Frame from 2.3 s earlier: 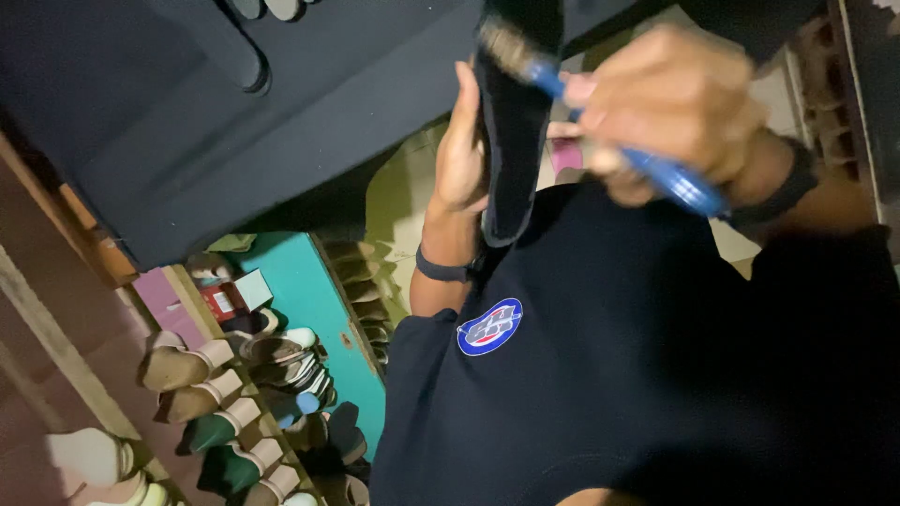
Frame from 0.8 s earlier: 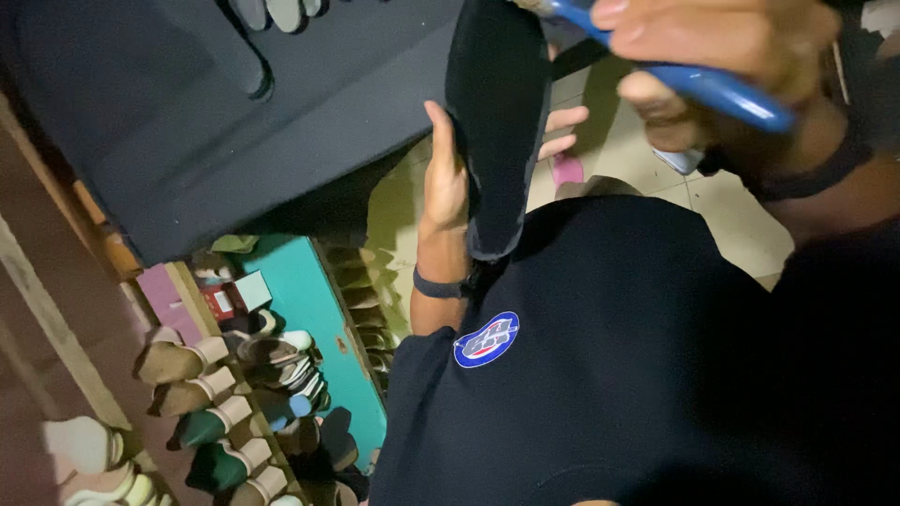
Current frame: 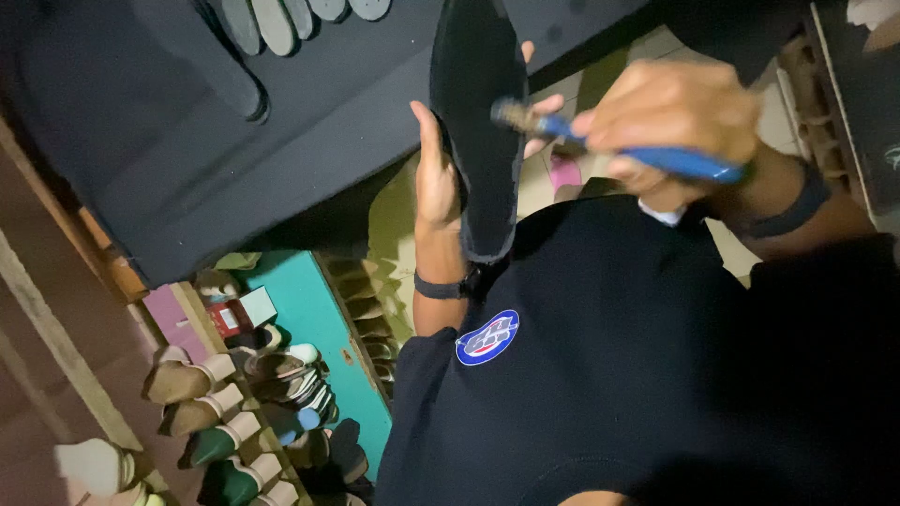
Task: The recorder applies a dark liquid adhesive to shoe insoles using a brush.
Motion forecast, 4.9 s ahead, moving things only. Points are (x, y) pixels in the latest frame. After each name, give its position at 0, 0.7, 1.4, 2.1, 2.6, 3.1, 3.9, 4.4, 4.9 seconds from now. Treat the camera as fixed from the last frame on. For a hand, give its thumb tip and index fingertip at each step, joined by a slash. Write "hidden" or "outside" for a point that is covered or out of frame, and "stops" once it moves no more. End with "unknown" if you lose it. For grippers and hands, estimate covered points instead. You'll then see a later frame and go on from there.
blue-handled brush: (616, 143) (598, 154) (626, 149) (580, 131) (613, 202) (584, 215) outside (672, 8) (672, 8)
dark insole: (481, 119) (469, 117) (456, 99) (483, 97) (446, 98) (409, 69) (402, 136) (449, 161) (716, 146)
left hand: (404, 107)/(488, 54) (390, 103)/(470, 33) (367, 82)/(446, 23) (396, 72)/(485, 28) (362, 67)/(440, 36) (331, 58)/outside (330, 129)/(365, 63) (373, 121)/(421, 62) (696, 38)/(826, 12)
right hand: (605, 166)/(611, 148) (577, 186)/(581, 164) (610, 169)/(609, 148) (557, 179)/(563, 146) (581, 240)/(578, 213) (561, 228)/(559, 212) outside (659, 119)/(701, 75) (650, 302)/(710, 260)

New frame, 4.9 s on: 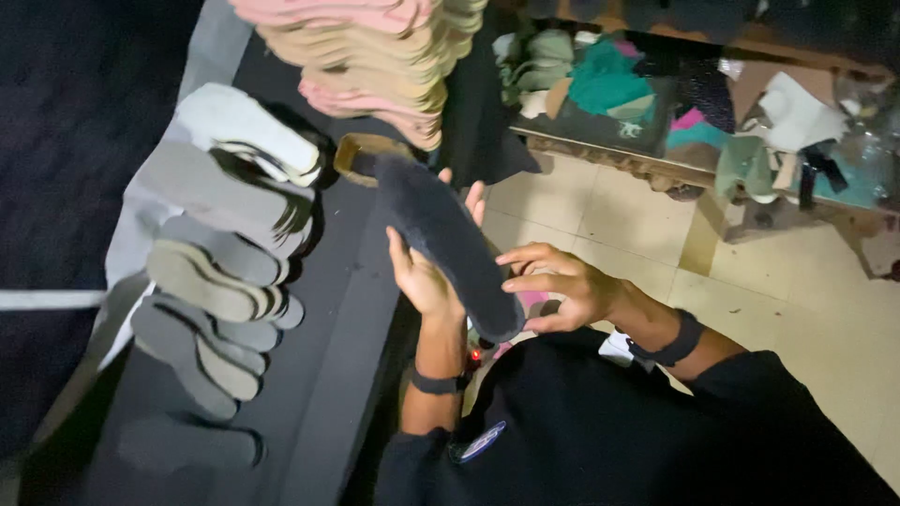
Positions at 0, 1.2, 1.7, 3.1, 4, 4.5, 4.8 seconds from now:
dark insole: (447, 246) outside outside hidden hidden hidden hidden
left hand: (387, 226)/(422, 176) outside outside outside outside outside outside
right hand: (526, 332)/(506, 288) outside outside outside (216, 390)/(218, 387) (85, 488)/(79, 483) (96, 479)/(87, 465)

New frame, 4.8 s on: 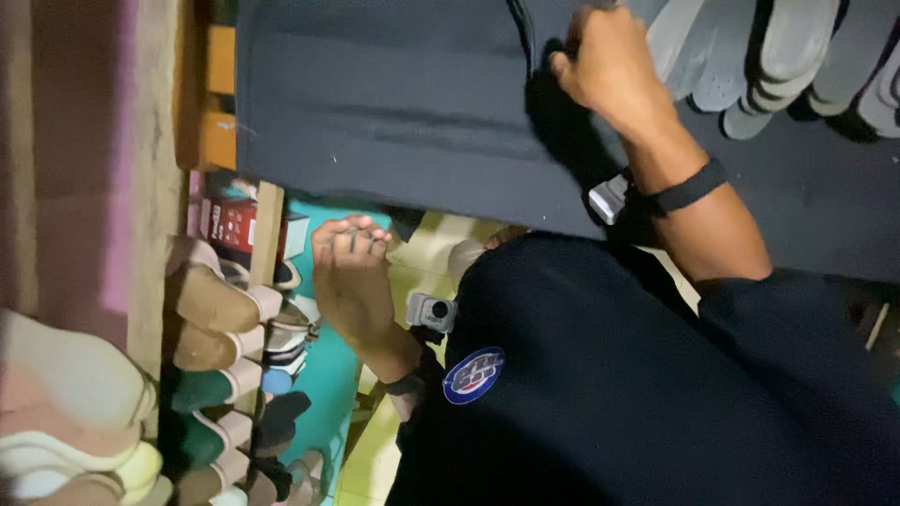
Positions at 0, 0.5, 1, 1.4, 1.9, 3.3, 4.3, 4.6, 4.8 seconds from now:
dark insole: (551, 25) (557, 28) (614, 33) (658, 106) (690, 236) outside outside outside outside
left hand: (325, 250)/(344, 225) (341, 216)/(364, 194) (384, 208)/(407, 190) (544, 213)/(574, 192) (873, 314)/(880, 250) outside outside outside outside
right hand: (556, 53)/(582, 37) (551, 85)/(589, 31) (612, 67)/(656, 14) (699, 183)/(757, 160) (844, 407)/(898, 371) outside outside outside outside

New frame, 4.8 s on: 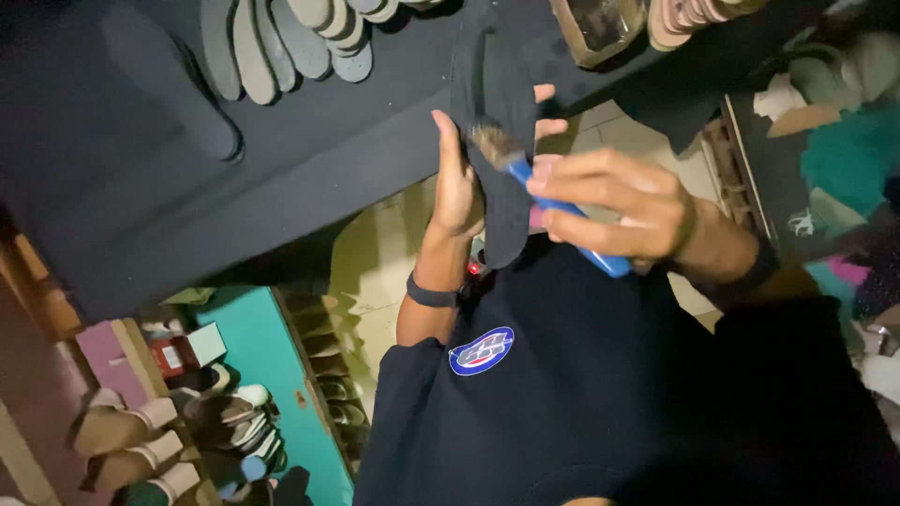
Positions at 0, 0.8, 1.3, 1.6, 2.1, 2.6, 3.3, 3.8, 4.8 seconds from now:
blue-handled brush: (548, 197) (559, 227) (589, 122) (579, 217) (611, 126) (613, 168) (645, 177) (626, 196) (600, 159)
dark insole: (496, 134) (482, 138) (512, 145) (493, 138) (513, 145) (512, 141) (521, 148) (521, 142) (525, 151)
left hand: (431, 111)/(540, 99) (419, 119)/(511, 86) (456, 126)/(549, 102) (423, 109)/(525, 83) (452, 118)/(555, 103) (446, 116)/(539, 86) (454, 111)/(558, 96) (450, 109)/(544, 86) (469, 130)/(556, 115)
right hand: (544, 235)/(549, 213) (554, 244)/(549, 224) (588, 161)/(598, 130) (574, 243)/(575, 220) (596, 146)/(613, 129) (605, 184)/(618, 172) (629, 193)/(652, 172) (609, 221)/(620, 196) (580, 190)/(600, 176)

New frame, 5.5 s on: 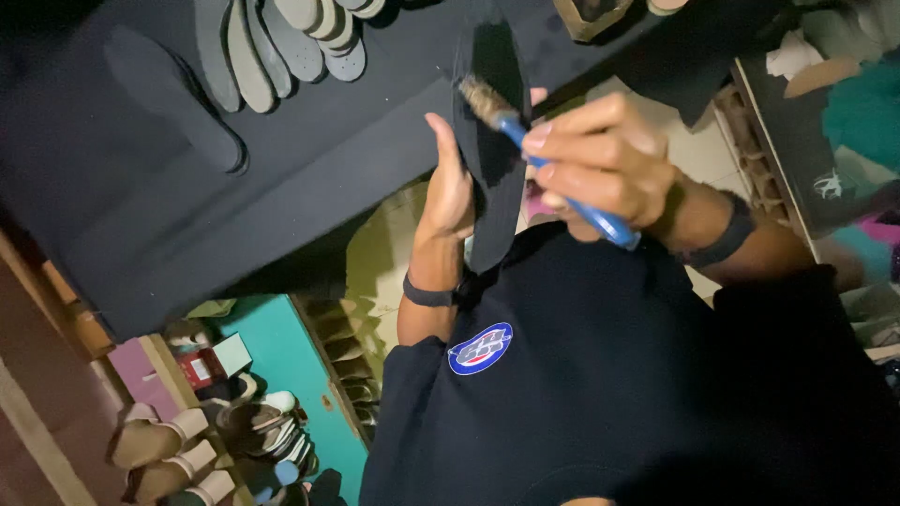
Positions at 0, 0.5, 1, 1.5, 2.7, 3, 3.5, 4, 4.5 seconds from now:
blue-handled brush: (546, 160) (571, 177) (595, 149) (623, 167) (453, 246) (455, 261) (417, 275) (405, 236) (459, 270)
dark insole: (494, 138) (495, 141) (508, 136) (520, 127) (412, 176) (371, 185) (354, 198) (366, 199) (357, 198)
left hand: (429, 115)/(530, 95) (404, 117)/(530, 97) (457, 108)/(540, 91) (470, 118)/(546, 81) (362, 175)/(434, 135) (314, 183)/(381, 126) (294, 186)/(355, 141) (308, 186)/(376, 138) (283, 189)/(350, 122)
right hand: (527, 193)/(548, 170) (569, 205)/(565, 173) (595, 165)/(597, 146) (631, 186)/(631, 162) (457, 264)/(456, 247) (459, 276)/(449, 252) (430, 308)/(418, 298) (416, 267)/(407, 250) (467, 297)/(455, 270)

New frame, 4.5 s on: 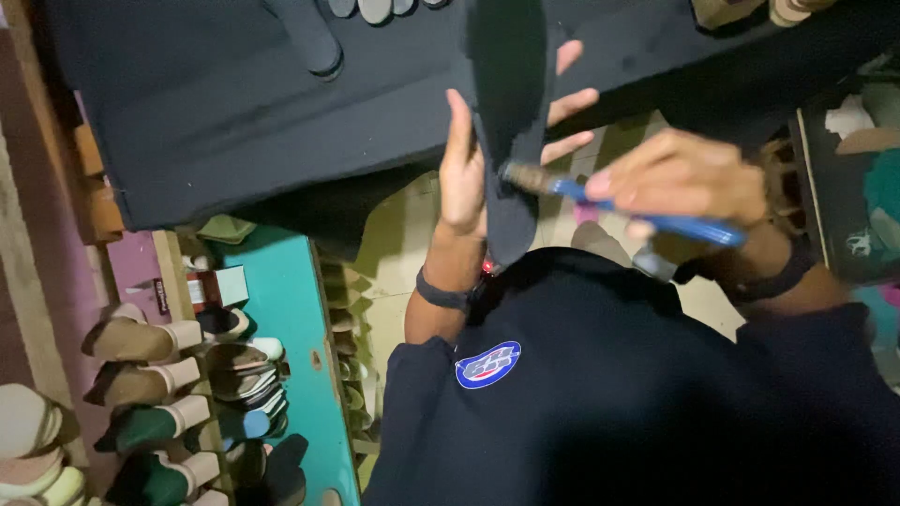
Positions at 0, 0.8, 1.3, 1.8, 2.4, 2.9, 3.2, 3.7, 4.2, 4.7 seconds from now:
blue-handled brush: (622, 205) (663, 156) (636, 208) (601, 206) (605, 191) (635, 215) (666, 163) (617, 258) (628, 229) (631, 135)
dark insole: (509, 119) (532, 119) (520, 112) (506, 121) (501, 125) (502, 117) (515, 120) (493, 115) (512, 122) (517, 102)
left hand: (442, 89)/(531, 37) (470, 98)/(561, 45) (456, 90)/(542, 42) (437, 90)/(523, 45) (440, 84)/(528, 36) (433, 75)/(522, 32) (453, 79)/(527, 28) (433, 81)/(493, 23) (452, 83)/(523, 46) (478, 88)/(496, 69)
right hand: (619, 237)/(619, 203) (655, 189)/(654, 151) (627, 229)/(625, 195) (590, 240)/(600, 215) (595, 222)/(613, 195) (630, 237)/(620, 206) (658, 189)/(661, 149) (616, 285)/(617, 251) (619, 253)/(628, 218) (616, 168)/(624, 127)

